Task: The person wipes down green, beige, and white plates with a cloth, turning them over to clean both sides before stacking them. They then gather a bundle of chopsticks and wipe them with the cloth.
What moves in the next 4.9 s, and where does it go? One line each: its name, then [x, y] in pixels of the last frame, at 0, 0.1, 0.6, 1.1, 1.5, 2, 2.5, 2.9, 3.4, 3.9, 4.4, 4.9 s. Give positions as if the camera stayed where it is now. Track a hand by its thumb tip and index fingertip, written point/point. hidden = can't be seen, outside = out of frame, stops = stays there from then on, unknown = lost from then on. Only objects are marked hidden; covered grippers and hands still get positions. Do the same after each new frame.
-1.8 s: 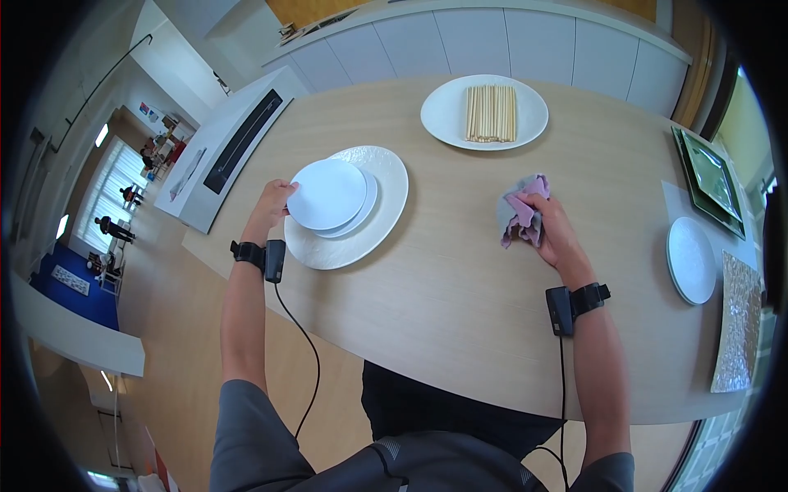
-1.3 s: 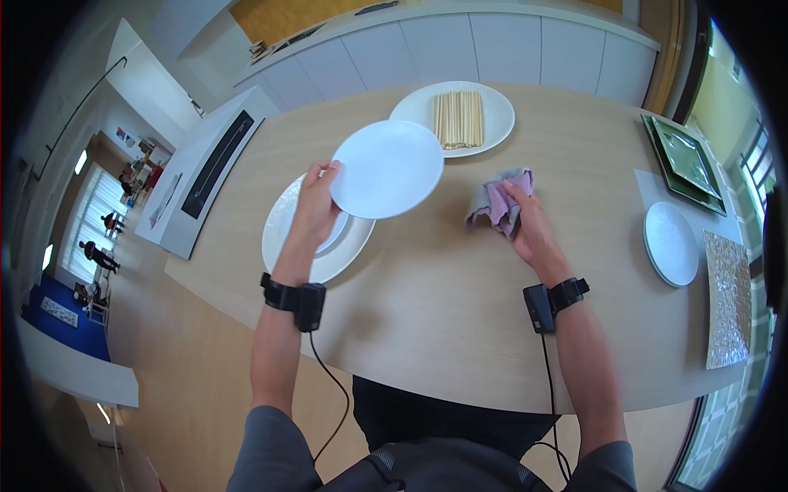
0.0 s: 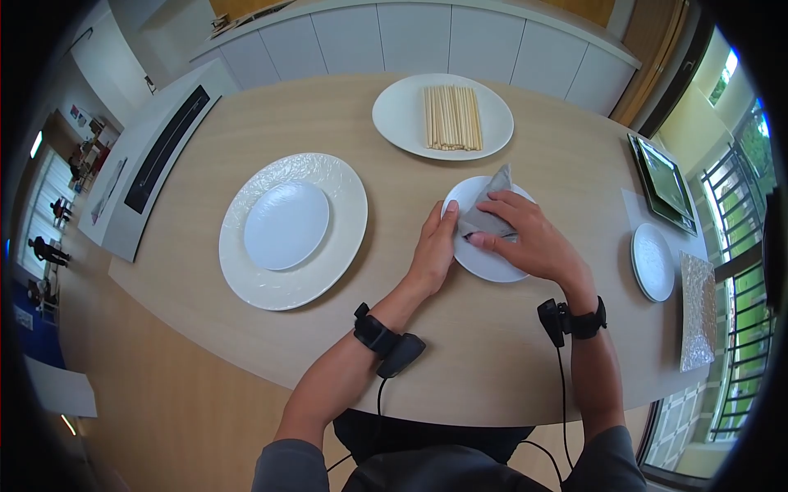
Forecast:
small round white plate: [491, 229] [492, 230] [498, 235] [498, 234] [500, 239] [498, 235] [500, 237] stops
gray and pink cloth: [489, 213] [486, 214] [494, 220] [492, 248] [499, 214] [498, 238] [496, 219] [493, 248] [496, 221] [489, 240] [480, 254] [488, 247]
right hand: [486, 238]/[486, 210] [488, 234]/[485, 208] [501, 235]/[498, 203] [508, 261]/[488, 239] [512, 230]/[488, 204] [520, 250]/[490, 230] [512, 237]/[488, 210] [513, 273]/[485, 237] [509, 246]/[490, 207] [505, 259]/[486, 227] [494, 261]/[472, 235] [500, 251]/[487, 226]

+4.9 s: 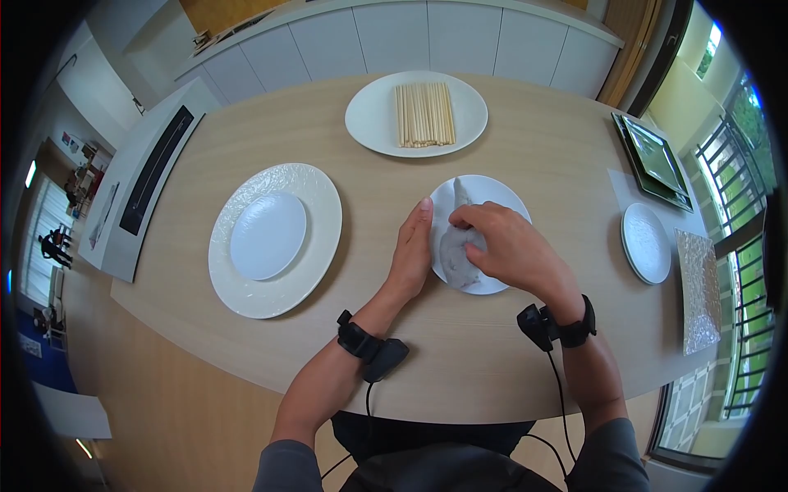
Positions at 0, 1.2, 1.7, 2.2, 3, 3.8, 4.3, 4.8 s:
gray and pink cloth: [461, 241] [461, 248] [456, 254] [461, 241] [467, 211] [453, 217] [465, 242] [456, 216]
right hand: [473, 245]/[458, 220] [469, 253]/[469, 234] [464, 256]/[457, 237] [469, 245]/[468, 226] [476, 225]/[468, 203] [463, 238]/[446, 213] [476, 251]/[463, 233] [465, 237]/[451, 210]

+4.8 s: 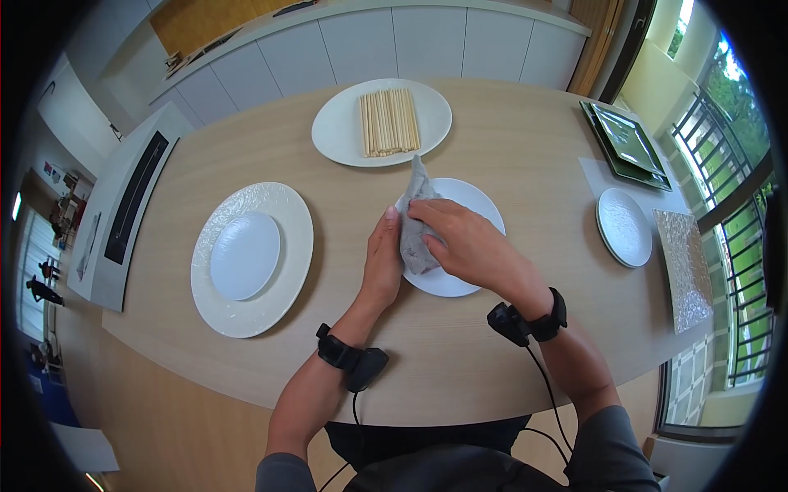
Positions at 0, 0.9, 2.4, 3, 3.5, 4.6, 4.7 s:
gray and pink cloth: [420, 221] [422, 220] [424, 254] stops
right hand: [431, 241]/[414, 215] [432, 238]/[420, 216] [430, 260]/[427, 246] [429, 263]/[419, 244] [433, 257]/[426, 242] unknown

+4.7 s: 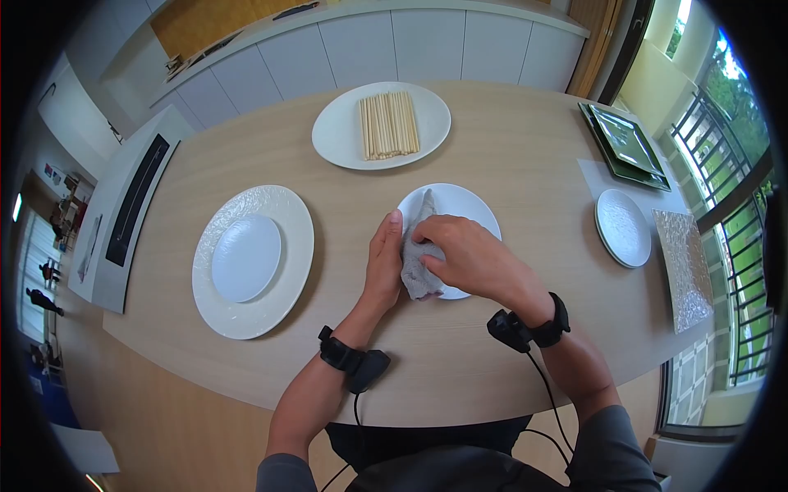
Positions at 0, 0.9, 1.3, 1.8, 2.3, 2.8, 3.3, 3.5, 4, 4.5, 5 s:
small round white plate: [448, 241] [447, 241] [447, 238] [446, 238] [447, 239] [447, 243] [448, 243] [447, 241] [429, 225] [412, 209] [432, 227]
gray and pink cloth: [422, 253] [423, 256] [419, 246] [423, 248] [418, 245] [430, 253] [426, 260] [423, 252] [442, 227] [448, 195] [455, 198]
left hand: [392, 213]/[418, 216] [392, 214]/[417, 217] [390, 213]/[415, 211] [389, 213]/[416, 212] [390, 214]/[415, 216] [395, 214]/[419, 221] [394, 215]/[416, 223] [391, 213]/[416, 219] [377, 212]/[395, 204] [362, 207]/[376, 196] [377, 203]/[396, 200]
right hand: [426, 257]/[421, 241] [433, 255]/[430, 247] [427, 255]/[420, 239] [431, 253]/[424, 241] [426, 259]/[411, 239] [438, 250]/[438, 241] [432, 257]/[433, 249] [429, 258]/[424, 242] [448, 238]/[447, 218] [460, 205]/[466, 182] [471, 185]/[466, 164]

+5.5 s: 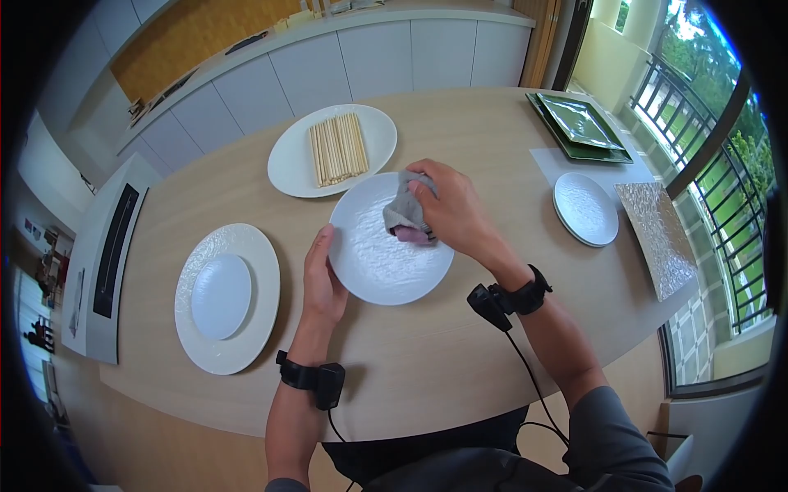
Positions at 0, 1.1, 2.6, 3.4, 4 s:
small round white plate: [390, 239] [345, 248] [321, 247] [362, 255] [348, 222]
gray and pink cloth: [411, 209] [375, 200] [373, 250] [396, 249] [410, 248]
left hand: [331, 229]/[350, 222] [354, 239]/[372, 251] [308, 231]/[342, 227] [333, 231]/[361, 238] [295, 233]/[314, 228]
right hand: [414, 186]/[411, 175] [378, 201]/[364, 192] [364, 245]/[350, 245] [373, 231]/[363, 234] [407, 230]/[394, 247]

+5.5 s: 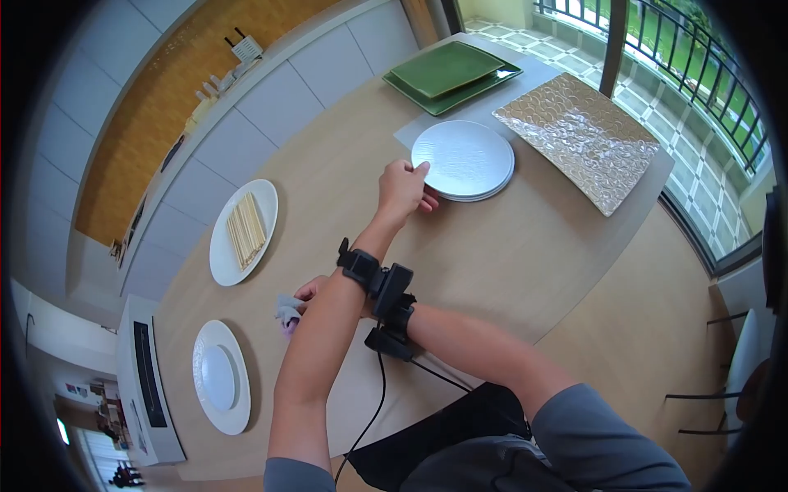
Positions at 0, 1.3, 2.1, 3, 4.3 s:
small round white plate: [463, 159] [445, 168] stops
small round white plate: [219, 376] [219, 376] [225, 372] [283, 308] [298, 302]
gray and pink cloth: [289, 314] hidden [301, 286] [309, 241] [264, 310]
left hand: [428, 161]/[424, 173] [291, 206]/[293, 210] [215, 384]/[214, 394] [247, 322]/[254, 324] [252, 315]/[268, 306]
right hand: [298, 306]/[295, 310] [311, 292]/[301, 290] [297, 276]/[286, 275] [306, 241]/[308, 229] [284, 333]/[268, 325]

